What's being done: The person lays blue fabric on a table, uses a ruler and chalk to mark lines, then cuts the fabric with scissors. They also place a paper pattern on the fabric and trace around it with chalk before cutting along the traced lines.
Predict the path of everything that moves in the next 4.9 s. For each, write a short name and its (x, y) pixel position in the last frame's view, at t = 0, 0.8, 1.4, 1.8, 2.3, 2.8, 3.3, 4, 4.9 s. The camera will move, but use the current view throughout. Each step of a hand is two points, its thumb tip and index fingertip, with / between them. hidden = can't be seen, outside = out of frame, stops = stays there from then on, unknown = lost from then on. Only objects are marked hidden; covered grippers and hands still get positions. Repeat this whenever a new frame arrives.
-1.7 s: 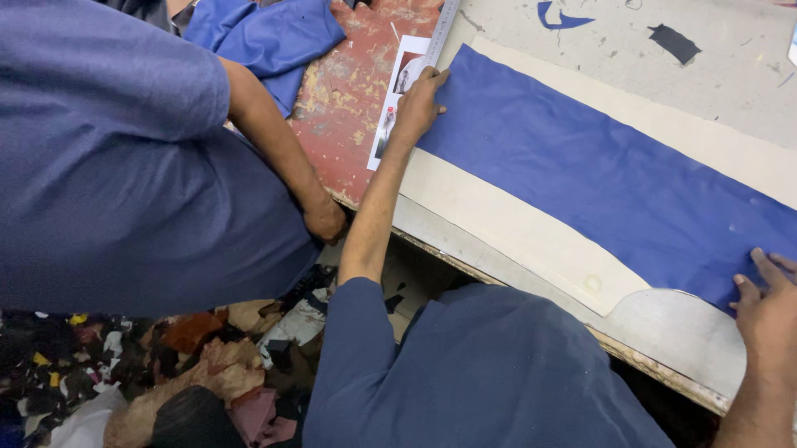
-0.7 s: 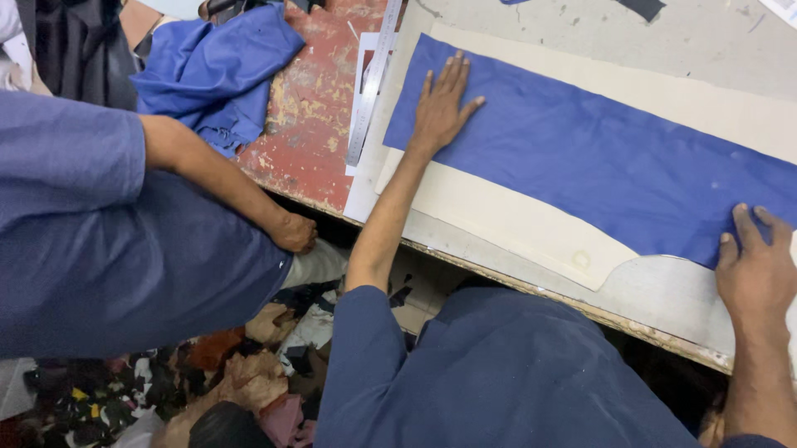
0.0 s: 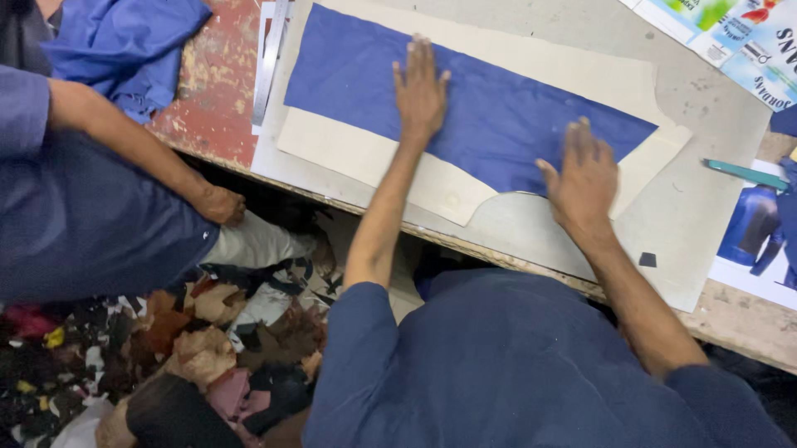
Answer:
blue cut panel with chalked edges: (467, 109) (467, 109) (467, 109) (467, 109) (454, 118) (474, 75) (540, 31) stops
cream paper pattern: (430, 180) (430, 180) (430, 180) (430, 180) (430, 180) (430, 180) (430, 180) (466, 130) hidden
left hand: (447, 64)/(421, 31) (352, 39)/outside (349, 53)/(334, 13) (348, 51)/(332, 14) (318, 31)/(294, 14) outside outside (375, 162)/(341, 174) (593, 161)/(569, 113)
right hand: (538, 167)/(576, 125) (547, 157)/(587, 118) (335, 98)/(354, 52) (535, 142)/(565, 103) (588, 154)/(616, 121) (662, 121)/(677, 115) (708, 97)/(695, 87) (620, 168)/(657, 158) unknown

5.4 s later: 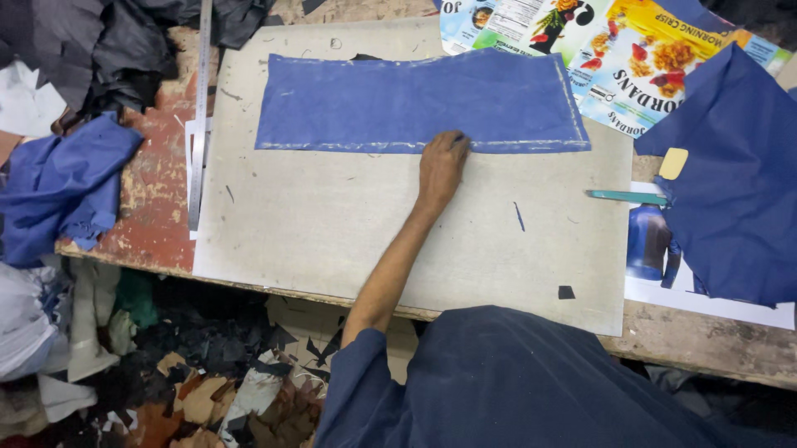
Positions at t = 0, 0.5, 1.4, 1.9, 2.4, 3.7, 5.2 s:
blue cut panel with chalked edges: (421, 106) (424, 109) outside outside outside hidden hidden
large ragged blue leather sheet: (735, 174) (735, 174) (735, 174) outside outside (286, 199) (369, 193)
left hand: (465, 150)/(465, 139) (467, 146)/(468, 139) outside (750, 102)/(732, 90) outside (77, 261)/(86, 267) (158, 171)/(180, 172)

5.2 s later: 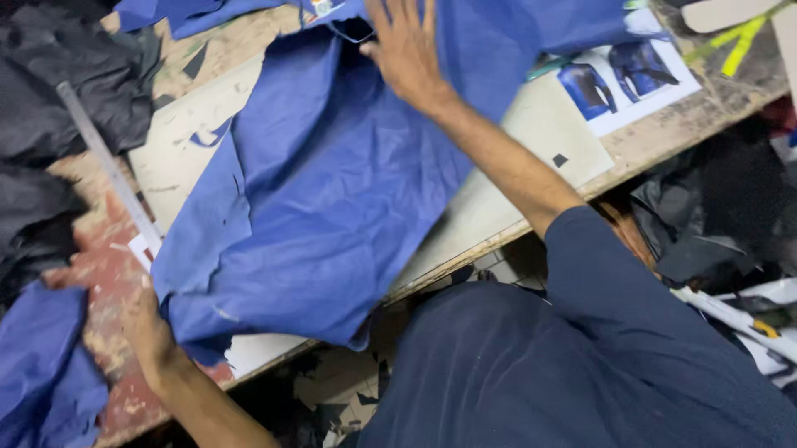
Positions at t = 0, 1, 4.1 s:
large ragged blue leather sheet: (355, 180) (314, 143) (373, 184)
left hand: (145, 281)/(165, 273) (265, 308)/(214, 337) (188, 300)/(167, 313)

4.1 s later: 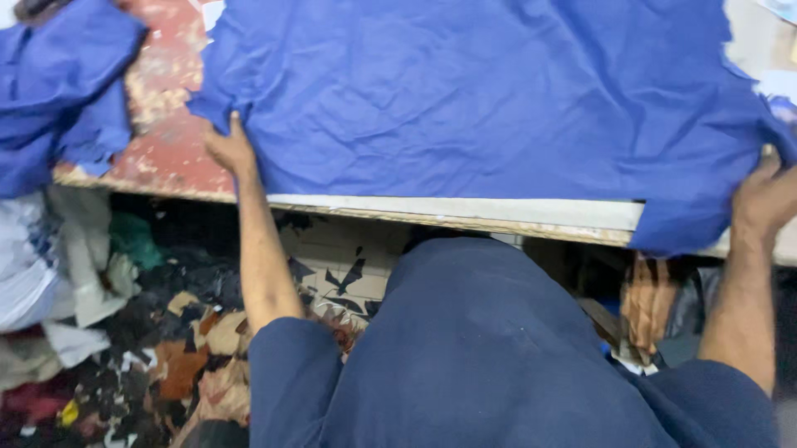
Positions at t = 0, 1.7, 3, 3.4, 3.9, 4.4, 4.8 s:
blue cut panel with chalked edges: hidden hidden hidden hidden outside outside (565, 106)
large ragged blue leather sheet: (473, 100) (460, 137) (497, 190) stops
left hand: (233, 100)/(210, 100) (235, 142)/(229, 148) (324, 64)/(292, 28) (619, 142)/(597, 96) (746, 122)/(761, 93) outside (416, 101)/(394, 86)
right hand: (758, 158)/(777, 140) (584, 118)/(638, 87) (590, 70)/(615, 18) (617, 53)/outside outside outside (669, 169)/(634, 162)

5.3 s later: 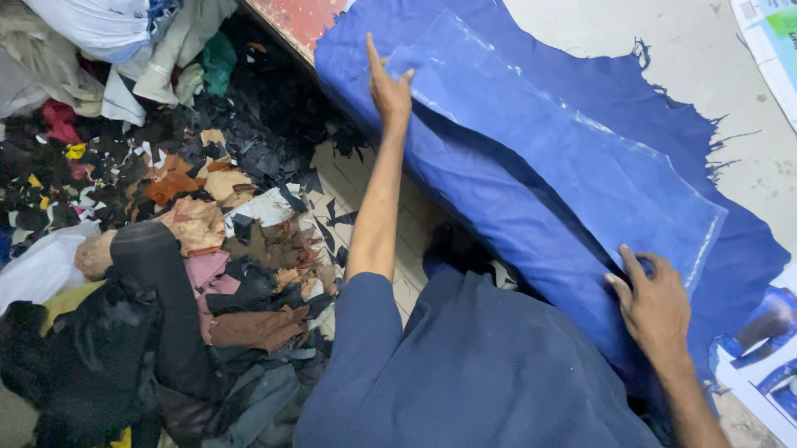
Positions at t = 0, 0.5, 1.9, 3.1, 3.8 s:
blue cut panel with chalked edges: (560, 156) (541, 151) (529, 123) (540, 125) (534, 126)
left hand: (411, 69)/(367, 28) (488, 114)/(465, 67) (489, 73)/(462, 22) (479, 56)/(455, 2) (472, 57)/(461, 9)
right hand: (610, 278)/(624, 250) (572, 269)/(611, 249) (593, 265)/(642, 254) (584, 270)/(639, 257) (562, 275)/(613, 266)

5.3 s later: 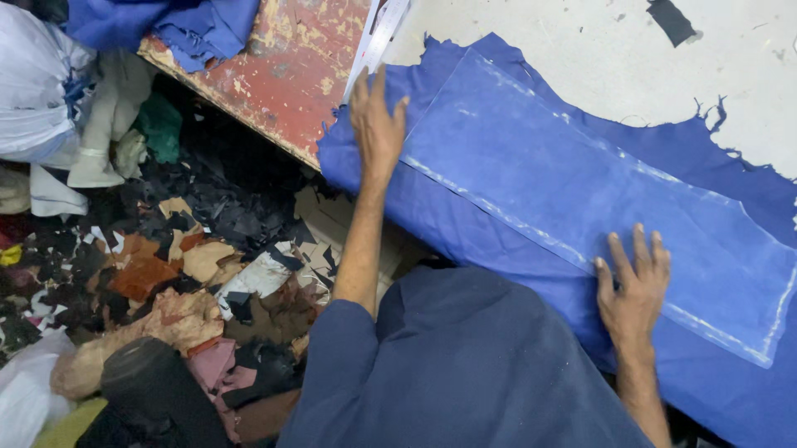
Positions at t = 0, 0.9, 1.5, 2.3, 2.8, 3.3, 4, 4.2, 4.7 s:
large ragged blue leather sheet: (536, 274) (504, 259) (528, 260) (534, 257) (533, 256) (526, 260) (517, 255) (517, 254) (525, 255)
left hand: (405, 101)/(377, 67) (350, 135)/(337, 129) (424, 111)/(411, 90) (430, 48)/(419, 48) (417, 61)/(407, 33) (440, 132)/(404, 98) (435, 136)/(395, 108) stops
right hand: (597, 261)/(610, 237) (476, 198)/(477, 152) (468, 196)/(468, 152) (466, 198)/(466, 153) (471, 195)/(470, 149) (462, 59)/(473, 31) (457, 44)/(469, 45) (460, 43)/(472, 47) (474, 28)/(485, 25)

